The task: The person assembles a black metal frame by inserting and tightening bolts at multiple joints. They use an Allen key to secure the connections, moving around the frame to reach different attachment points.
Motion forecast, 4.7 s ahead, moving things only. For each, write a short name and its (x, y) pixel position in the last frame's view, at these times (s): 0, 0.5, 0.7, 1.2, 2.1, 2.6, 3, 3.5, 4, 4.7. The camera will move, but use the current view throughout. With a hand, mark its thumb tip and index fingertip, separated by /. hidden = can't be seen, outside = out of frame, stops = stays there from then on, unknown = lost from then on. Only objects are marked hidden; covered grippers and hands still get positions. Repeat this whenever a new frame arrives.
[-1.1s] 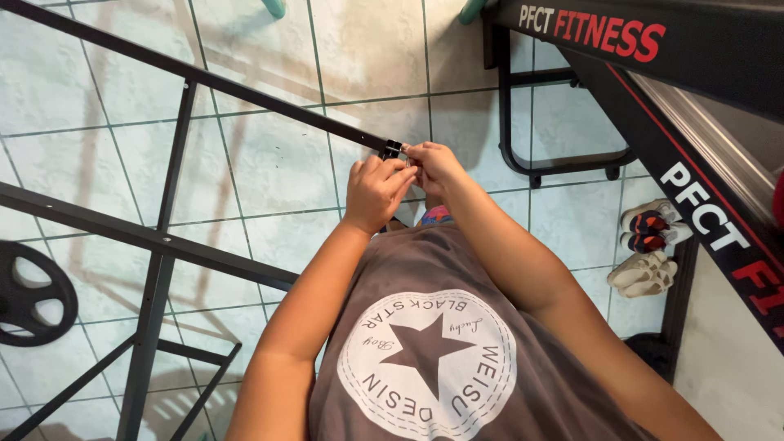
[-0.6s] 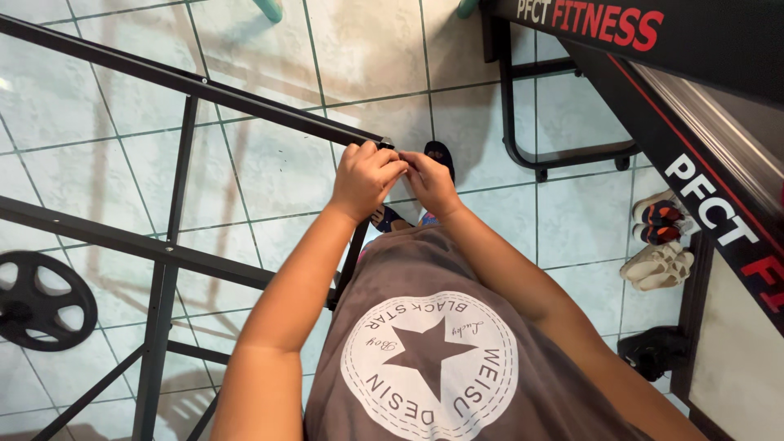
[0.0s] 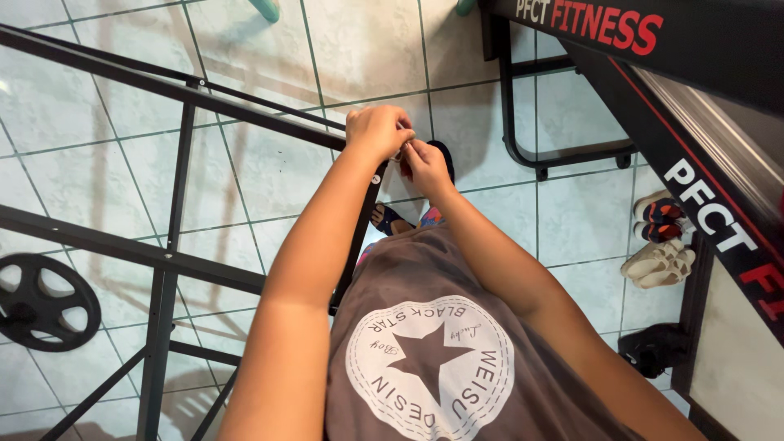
small silver Allen key: hidden hidden hidden (400, 136) (389, 145) (388, 145) (387, 145) (385, 145) (387, 148) hidden
left hand: (410, 134)/(405, 130) (394, 144)/(393, 141) (395, 144)/(391, 140) (332, 142)/(329, 158) (351, 137)/(358, 156) (351, 136)/(361, 161) (349, 138)/(360, 157) (348, 135)/(357, 153) (354, 133)/(364, 158) (372, 126)/(368, 153)
right hand: (404, 143)/(399, 157) (399, 151)/(404, 162) (399, 154)/(400, 163) (404, 137)/(400, 138) (395, 142)/(385, 141) (391, 143)/(385, 142) (392, 143)/(388, 139) (385, 144)/(389, 135) (387, 143)/(393, 139) (382, 141)/(385, 141)

